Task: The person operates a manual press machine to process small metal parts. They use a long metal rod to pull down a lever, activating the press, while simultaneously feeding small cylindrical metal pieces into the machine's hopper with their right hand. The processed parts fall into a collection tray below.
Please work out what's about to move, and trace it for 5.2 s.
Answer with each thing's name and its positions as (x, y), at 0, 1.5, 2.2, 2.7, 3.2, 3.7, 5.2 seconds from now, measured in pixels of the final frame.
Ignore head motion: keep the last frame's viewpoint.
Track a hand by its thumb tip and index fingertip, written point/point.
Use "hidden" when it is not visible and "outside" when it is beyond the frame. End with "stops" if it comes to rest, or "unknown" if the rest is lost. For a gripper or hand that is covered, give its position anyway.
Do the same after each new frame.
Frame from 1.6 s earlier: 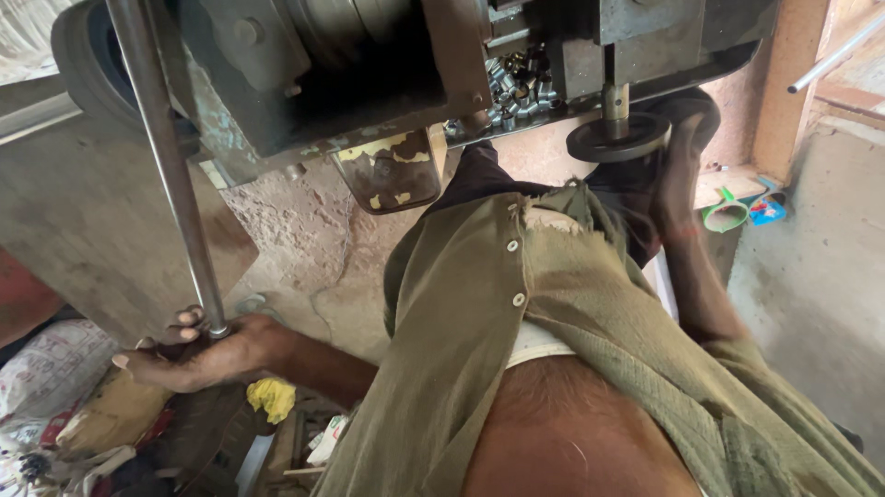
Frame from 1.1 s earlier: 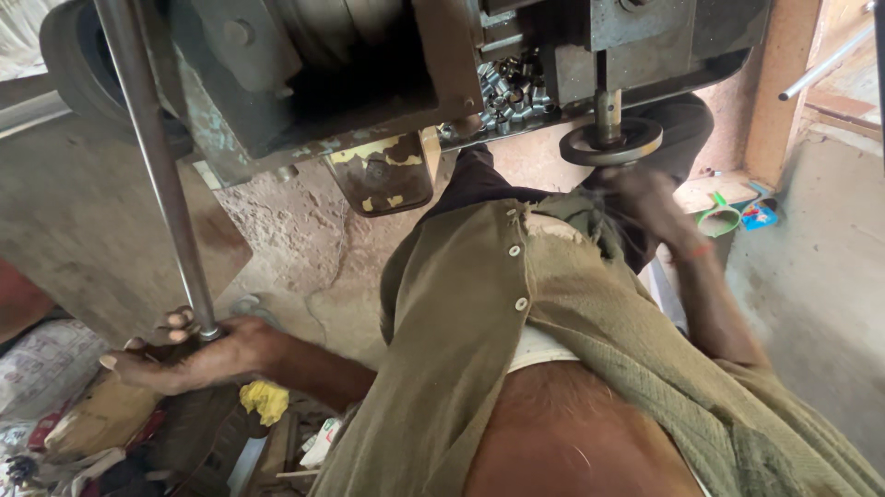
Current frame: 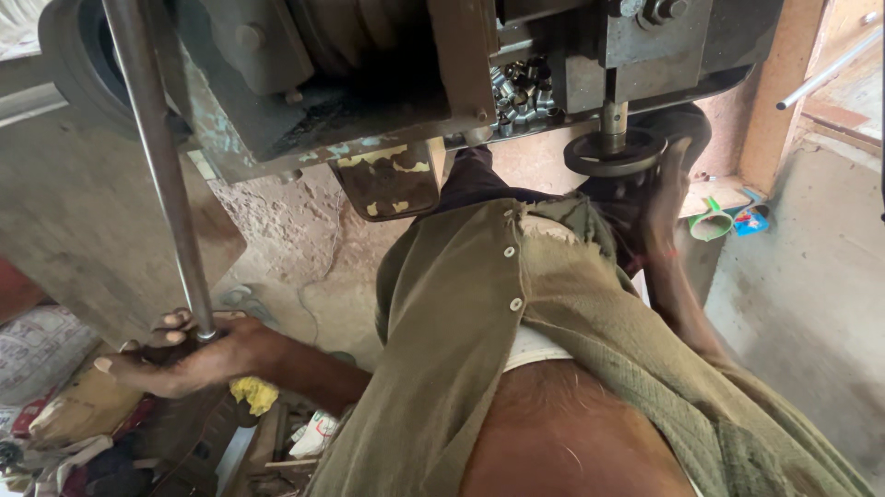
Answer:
left hand: (167, 326)/(120, 366) (199, 326)/(124, 359) (168, 330)/(123, 367) (176, 326)/(127, 365) (163, 340)/(111, 363) (175, 332)/(119, 358) (155, 353)/(105, 357)
right hand: (667, 158)/(633, 159) (586, 179)/(582, 181) (609, 170)/(600, 161) (704, 139)/(673, 124) (699, 133)/(665, 120) (616, 146)/(600, 147) (702, 134)/(654, 134)

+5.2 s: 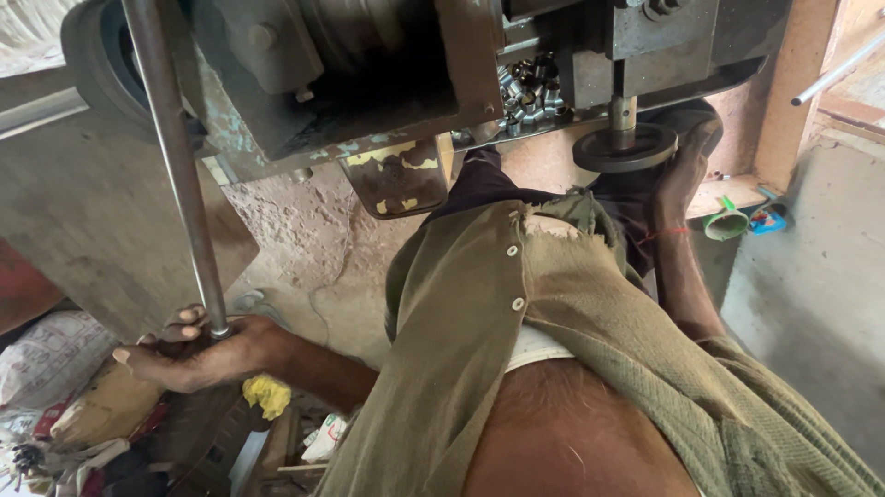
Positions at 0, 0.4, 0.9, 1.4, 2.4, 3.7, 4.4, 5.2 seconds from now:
left hand: (161, 348)/(113, 352) (169, 333)/(119, 351) (194, 321)/(136, 350) (186, 327)/(136, 360) (168, 331)/(120, 360) (177, 342)/(128, 369) (171, 336)/(128, 361) (184, 324)/(131, 353)
right hand: (709, 124)/(661, 126) (707, 117)/(658, 116) (611, 135)/(598, 130) (613, 157)/(606, 149) (707, 127)/(676, 120) (608, 174)/(597, 166) (605, 169)/(596, 163) (708, 120)/(664, 119)

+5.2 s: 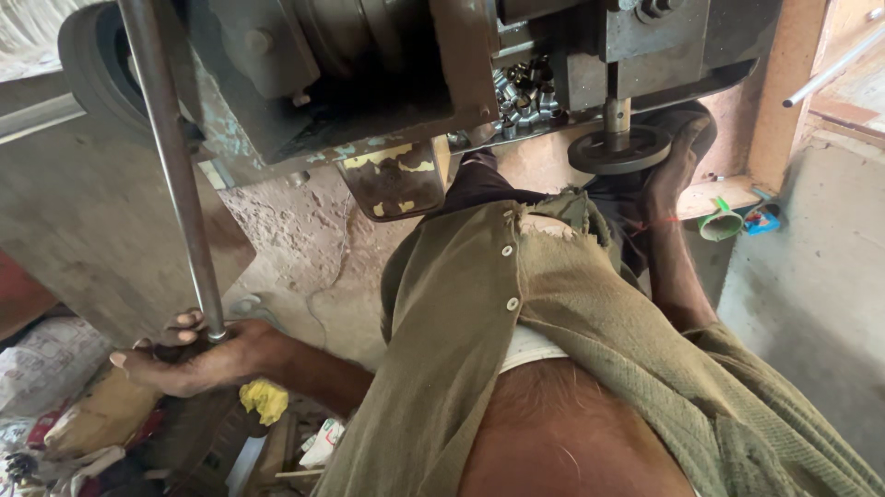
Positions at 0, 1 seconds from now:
left hand: (180, 327)/(126, 356) (172, 345)/(135, 361)
right hand: (702, 121)/(658, 120) (615, 158)/(612, 149)

